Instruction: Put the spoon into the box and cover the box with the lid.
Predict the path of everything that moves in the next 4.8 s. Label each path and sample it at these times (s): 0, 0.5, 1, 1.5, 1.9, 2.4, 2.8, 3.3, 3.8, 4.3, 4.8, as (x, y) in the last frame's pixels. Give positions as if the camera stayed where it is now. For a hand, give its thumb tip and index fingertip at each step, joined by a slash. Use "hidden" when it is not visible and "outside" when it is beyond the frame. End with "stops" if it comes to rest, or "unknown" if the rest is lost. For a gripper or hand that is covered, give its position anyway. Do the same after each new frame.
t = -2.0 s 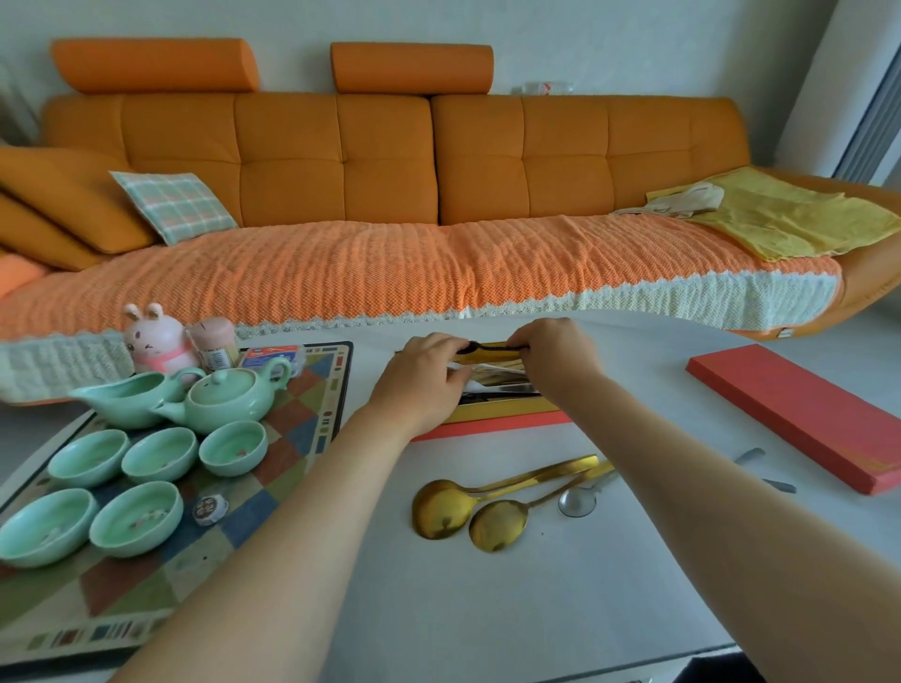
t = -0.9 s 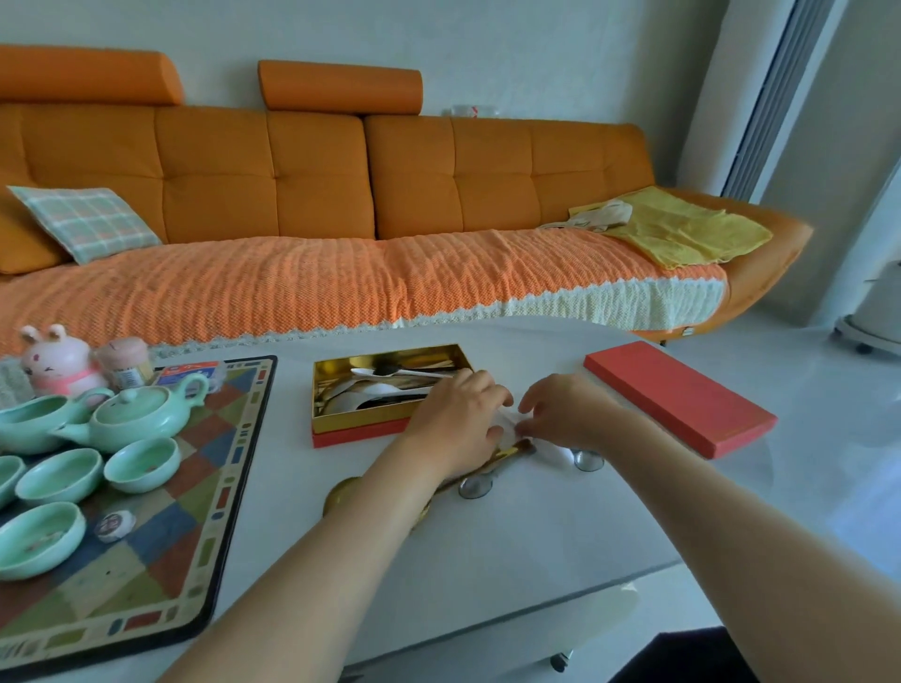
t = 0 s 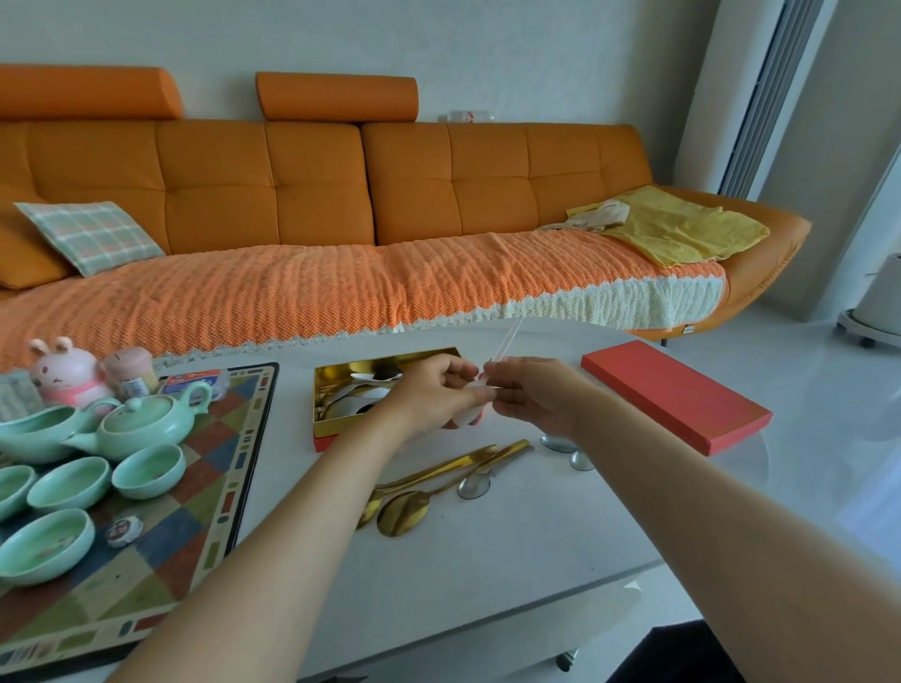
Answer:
white plastic spoon: (491, 366) (390, 351) (372, 368) (377, 371) (369, 376) stops
oval silver spoon: (562, 444) (562, 444) (562, 444) (562, 444) (562, 444) (562, 444) (570, 439) (498, 403) (402, 361) (378, 377) (410, 384)
left hand: (495, 384)/(480, 368) (382, 366)/(389, 354) (364, 370)/(371, 355) (388, 382)/(375, 356) (380, 383)/(362, 364) (477, 380)/(481, 379) (535, 448)/(529, 413) (490, 398)/(490, 387) (373, 360)/(380, 361) (379, 388)/(380, 377) (426, 384)/(426, 371)
right hand: (484, 372)/(484, 374) (454, 345)/(436, 312) (448, 365)/(415, 367) (435, 362)/(414, 361) (410, 382)/(398, 374) (512, 373)/(493, 388) (551, 444)/(538, 431) (499, 418)/(493, 397) (461, 363)/(440, 358) (443, 369)/(419, 364) (463, 365)/(438, 379)

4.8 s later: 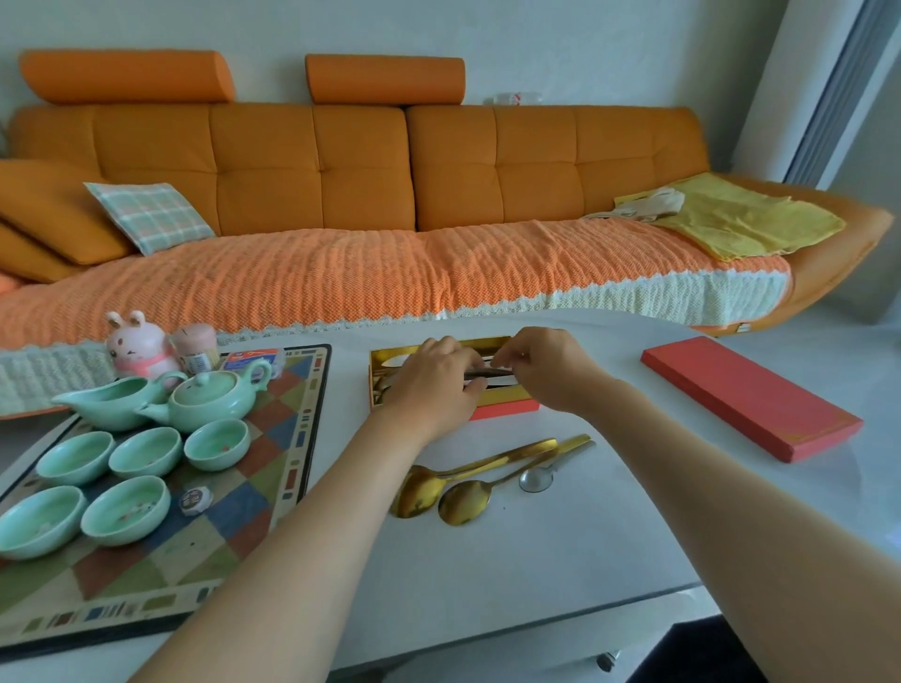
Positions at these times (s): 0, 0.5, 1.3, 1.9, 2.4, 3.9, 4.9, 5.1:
round silver spoon: (682, 456) (682, 456) (543, 379) (453, 369) (471, 371) hidden hidden hidden
round silver spoon: (545, 473) (545, 473) (545, 473) (545, 473) (545, 473) (452, 364) stops
left hand: (484, 372)/(482, 359) (602, 434)/(600, 415) (503, 366)/(510, 362) (443, 395)/(439, 365) (461, 403)/(459, 364) (417, 356)/(424, 348) (444, 379)/(439, 358) (440, 381)/(438, 360)
right hand: (522, 354)/(495, 368) (641, 463)/(614, 448) (545, 394)/(537, 384) (493, 356)/(461, 358) (502, 357)/(478, 364) (492, 351)/(474, 357) (471, 362)/(458, 373) (478, 365)/(464, 368)

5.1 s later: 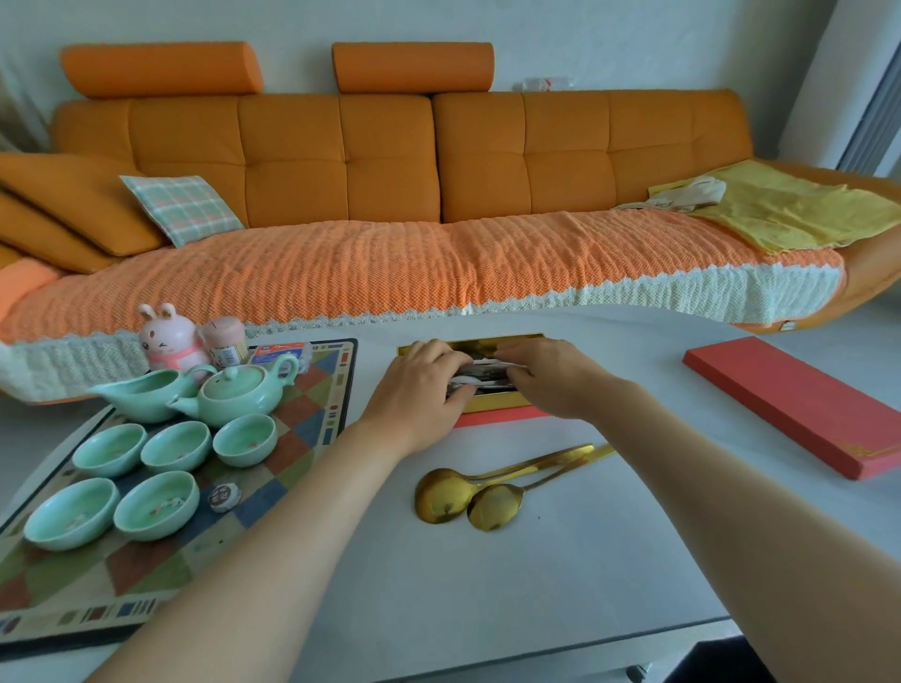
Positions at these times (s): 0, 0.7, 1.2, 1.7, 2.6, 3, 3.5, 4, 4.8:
large gold spoon: (486, 479) (502, 477) (494, 452) (453, 348) (466, 351) (440, 364) (440, 364) hidden hidden
small gold spoon: hidden hidden (489, 471) (489, 471) (489, 471) (489, 471) (476, 472) (454, 359) (456, 367)
left hand: (471, 380)/(470, 358) (527, 517)/(515, 470) (493, 454)/(486, 446) (432, 355)/(422, 324) (454, 373)/(444, 341) (492, 418)/(483, 419) (464, 479)/(465, 468) (433, 355)/(427, 332) (438, 374)/(436, 353)
right hand: (512, 364)/(496, 367) (541, 471)/(530, 468) (527, 432)/(522, 442) (513, 353)/(492, 351) (516, 350)/(488, 350) (505, 444)/(491, 448) (497, 461)/(492, 462) (499, 360)/(483, 360) (493, 364)/(474, 370)

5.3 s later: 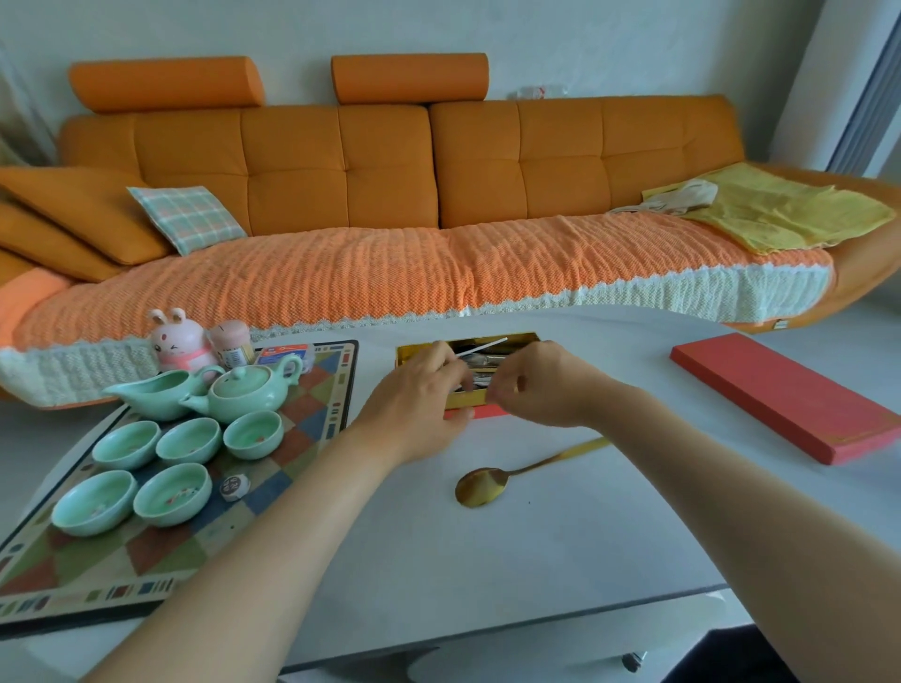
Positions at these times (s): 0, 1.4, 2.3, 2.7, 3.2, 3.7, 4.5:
red box lid: (787, 394) (787, 394) (787, 394) (787, 394) (787, 394) (761, 397) (555, 366)
long gold spoon: (522, 469) (456, 366) hidden hidden hidden hidden hidden
left hand: (475, 406)/(467, 390) (427, 374)/(435, 354) (456, 410)/(440, 357) (509, 377)/(497, 327) (687, 376)/(671, 337) (701, 375)/(679, 336) (520, 411)/(518, 306)
right hand: (500, 389)/(485, 404) (491, 363)/(472, 368) (490, 382)/(483, 372) (535, 360)/(523, 348) (730, 399)/(742, 366) (745, 410)/(782, 361) (581, 410)/(558, 335)

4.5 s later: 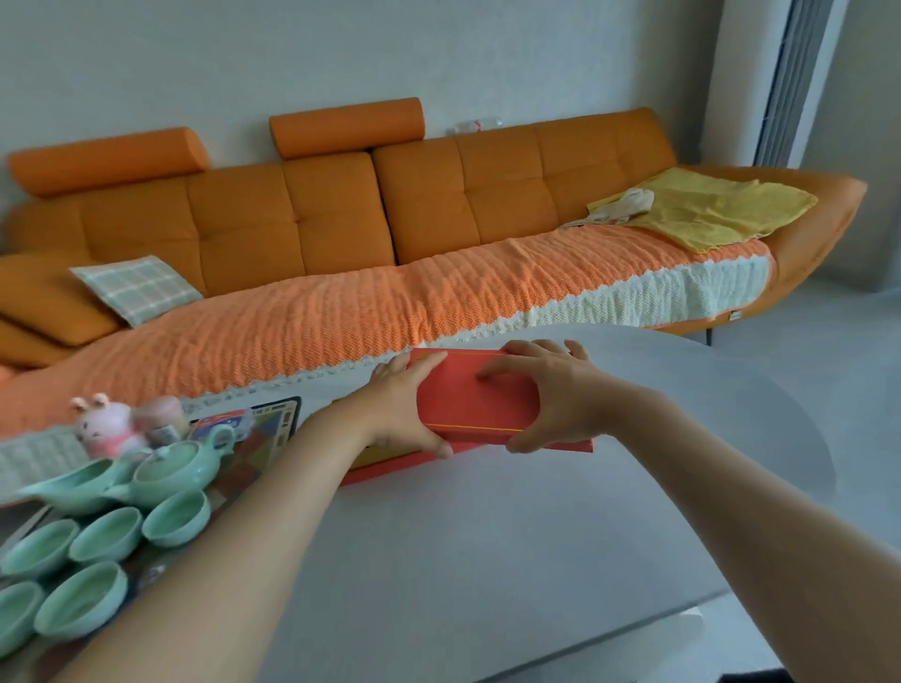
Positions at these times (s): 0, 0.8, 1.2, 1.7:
red box lid: (493, 399) (418, 403) (421, 410) (415, 414)
left hand: (452, 454)/(443, 346) (386, 452)/(352, 389) (379, 429)/(357, 400) (362, 410)/(356, 384)
right hand: (506, 447)/(479, 372) (425, 447)/(405, 378) (437, 415)/(435, 381) (435, 403)/(438, 371)

